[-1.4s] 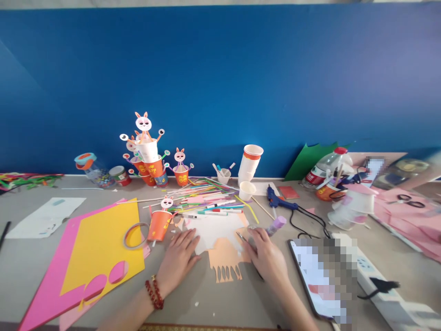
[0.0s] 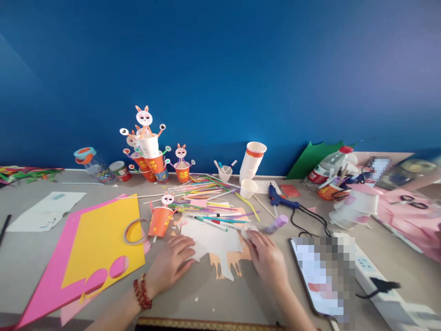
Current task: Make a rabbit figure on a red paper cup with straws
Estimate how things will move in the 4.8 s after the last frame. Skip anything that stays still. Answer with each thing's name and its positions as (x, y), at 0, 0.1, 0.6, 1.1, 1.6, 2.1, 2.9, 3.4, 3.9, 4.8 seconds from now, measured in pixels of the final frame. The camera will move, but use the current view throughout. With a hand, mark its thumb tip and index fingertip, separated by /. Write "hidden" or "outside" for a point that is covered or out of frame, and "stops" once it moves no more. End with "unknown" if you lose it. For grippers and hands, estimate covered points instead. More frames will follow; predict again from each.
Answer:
small clear tape roll: (234, 242) (232, 244) (220, 251) stops
black-capped pen: hidden hidden hidden hidden hidden hidden hidden hidden (192, 218) (231, 222)
left hand: (192, 258)/(196, 254) (200, 259)/(205, 249) (224, 262)/(223, 242) (224, 264)/(225, 241) (224, 264)/(226, 242) (224, 264)/(227, 242) (220, 264)/(225, 243) (220, 264)/(225, 243) (219, 266)/(221, 244) (223, 265)/(225, 243)
right hand: (250, 240)/(243, 235) (239, 249)/(232, 245) (236, 258)/(229, 250) (235, 259)/(229, 250) (235, 259)/(229, 253) (236, 259)/(229, 254) (245, 241)/(240, 242) (234, 231)/(230, 230) (194, 219)/(193, 215) (243, 211)/(241, 214)

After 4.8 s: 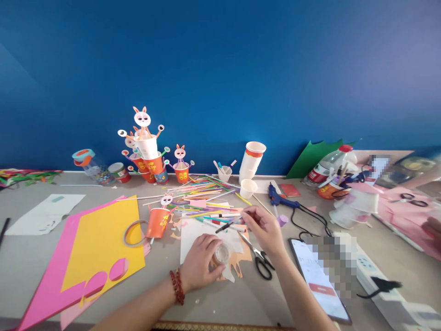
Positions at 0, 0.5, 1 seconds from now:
black-capped pen: (232, 223) (241, 239) (237, 243)
left hand: (224, 266)/(226, 245) (223, 269)/(226, 242) (223, 251)/(222, 252)
right hand: (243, 212)/(242, 215) (261, 228)/(259, 230) (254, 233)/(250, 237)

